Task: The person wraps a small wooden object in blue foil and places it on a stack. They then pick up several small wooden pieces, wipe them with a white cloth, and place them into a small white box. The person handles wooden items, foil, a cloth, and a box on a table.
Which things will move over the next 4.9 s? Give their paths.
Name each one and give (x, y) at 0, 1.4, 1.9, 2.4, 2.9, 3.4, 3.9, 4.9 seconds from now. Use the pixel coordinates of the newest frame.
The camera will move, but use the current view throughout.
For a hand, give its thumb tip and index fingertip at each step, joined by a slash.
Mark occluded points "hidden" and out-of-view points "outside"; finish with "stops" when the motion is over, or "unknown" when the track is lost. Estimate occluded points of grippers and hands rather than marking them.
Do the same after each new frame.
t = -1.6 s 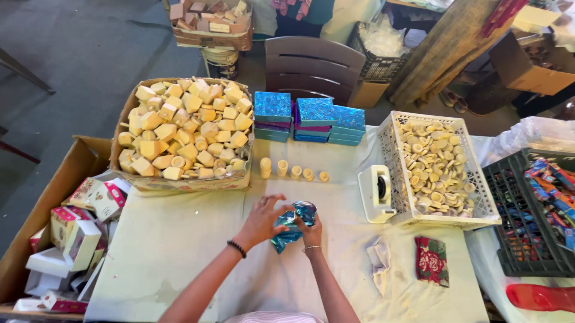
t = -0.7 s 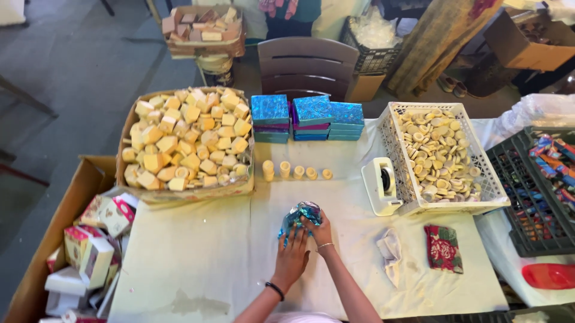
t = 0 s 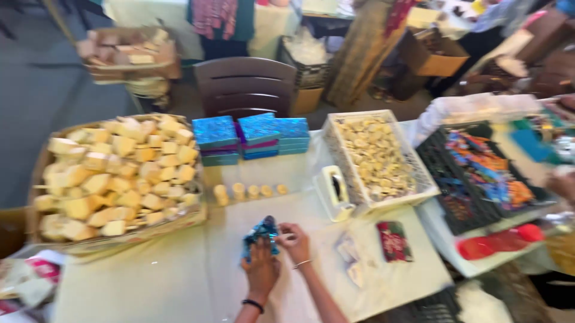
small box wrapped in shiny blue foil: (261, 239) (256, 252) (261, 252) (259, 243) (259, 246) (262, 247) (261, 252) (256, 255)
left hand: (274, 259)/(264, 238) (260, 232)/(255, 216) (262, 229)/(261, 224) (257, 244)/(245, 241) (265, 250)/(261, 245) (251, 242)/(246, 236) (256, 242)/(242, 234) (253, 251)/(249, 250)
right hand: (275, 237)/(280, 225) (274, 251)/(262, 241) (271, 239)/(267, 235) (266, 241)/(261, 235) (268, 244)/(261, 234) (269, 239)/(266, 235) (277, 240)/(275, 231) (264, 242)/(264, 244)

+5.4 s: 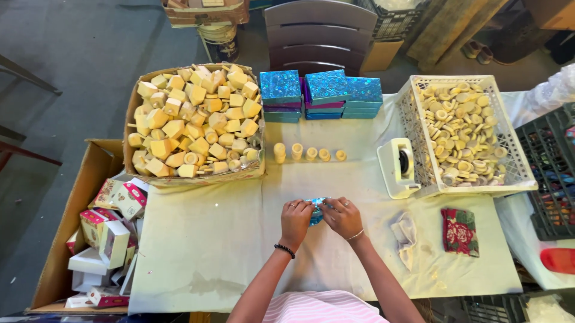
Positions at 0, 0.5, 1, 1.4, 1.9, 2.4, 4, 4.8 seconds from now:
left hand: (313, 209)/(314, 205) (309, 216)/(311, 209) (308, 217)/(312, 207) (308, 210)/(313, 202) (302, 212)/(309, 203) (308, 211)/(314, 204) (313, 219)/(303, 219) (321, 188)/(323, 189)
right hand: (324, 210)/(319, 205) (326, 214)/(320, 207) (327, 216)/(321, 209) (409, 176)/(411, 173) (403, 184)/(400, 186) (371, 209)/(370, 206) (441, 288)/(438, 275) (343, 216)/(342, 217)

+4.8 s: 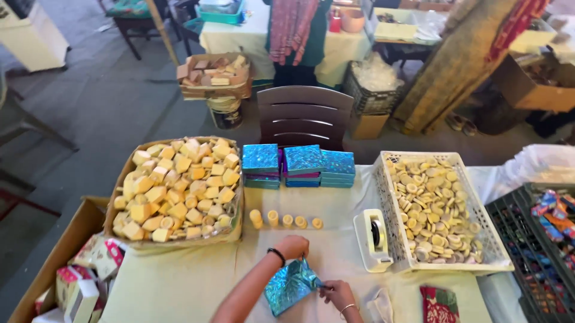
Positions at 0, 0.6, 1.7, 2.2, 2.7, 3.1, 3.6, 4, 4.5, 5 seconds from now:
small box wrapped in shiny blue foil: (292, 285) (308, 285) (304, 306) (309, 311) (302, 305) (291, 296) (289, 286) stops
left hand: (299, 257)/(300, 258) (290, 292)/(292, 294) (294, 296)/(293, 297) outside/(301, 308) (297, 313)/(300, 306) (290, 287)/(288, 287) (285, 278)/(284, 277) (283, 277)/(281, 277) (281, 292)/(267, 262) (292, 296)/(281, 273)
right hand: (321, 289)/(320, 291) (332, 284)/(333, 279) (320, 298)/(320, 285) (318, 312)/(319, 301) (312, 312)/(313, 309) (306, 296)/(305, 293) (296, 283)/(296, 280) (295, 278)/(294, 275) (293, 276)/(295, 271) (284, 281)/(284, 269)

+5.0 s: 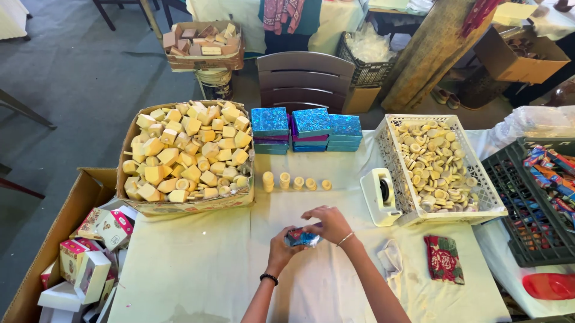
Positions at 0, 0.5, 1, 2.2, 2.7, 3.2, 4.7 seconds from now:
left hand: (308, 247)/(296, 228) (312, 261)/(313, 248) (306, 259)/(308, 242) (307, 256)/(309, 240) (308, 252)/(308, 235) (306, 252)/(307, 236) (296, 224)/(293, 222)
right hand: (304, 230)/(304, 219) (308, 229)/(304, 229) (307, 228)/(306, 228) (294, 229)/(297, 230) (308, 211)/(312, 203) (322, 218)/(322, 218) (307, 233)/(317, 215)

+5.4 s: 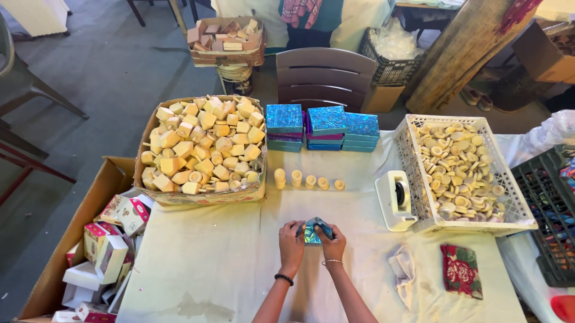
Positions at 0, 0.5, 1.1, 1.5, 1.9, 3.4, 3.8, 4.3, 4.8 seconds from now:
left hand: (304, 228)/(303, 221) (300, 228)/(293, 224) (307, 234)/(305, 231) (304, 235)/(301, 231) (313, 244)/(309, 233) (312, 229)/(300, 207) (309, 236)/(304, 223) (309, 234)/(306, 225) (306, 232)/(307, 226)
right hand: (316, 225)/(320, 226) (316, 225)/(320, 226) (315, 225)/(319, 227) (315, 225)/(318, 226) (316, 223)/(322, 220) (319, 237)/(317, 229) (314, 229)/(314, 216) (318, 235)/(314, 229) (319, 225)/(316, 223)

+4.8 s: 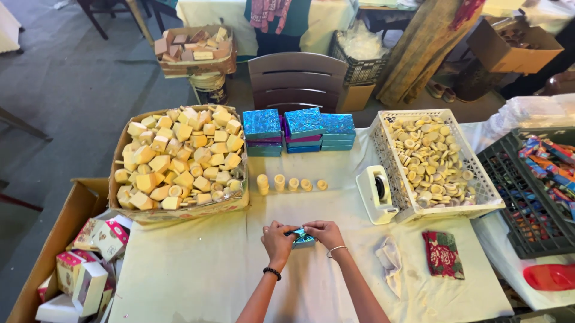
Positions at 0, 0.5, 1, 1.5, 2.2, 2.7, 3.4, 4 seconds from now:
small box wrapped in shiny blue foil: (302, 238) (299, 237) (304, 235) (302, 230) (302, 225) (303, 228) (300, 228) (301, 233)
right hand: (309, 225)/(305, 223) (304, 231)/(306, 224) (309, 233)/(311, 226) (309, 235)/(310, 227) (387, 198)/(384, 203) (393, 216)/(395, 217) (301, 237)/(303, 232) (303, 236)/(305, 231)

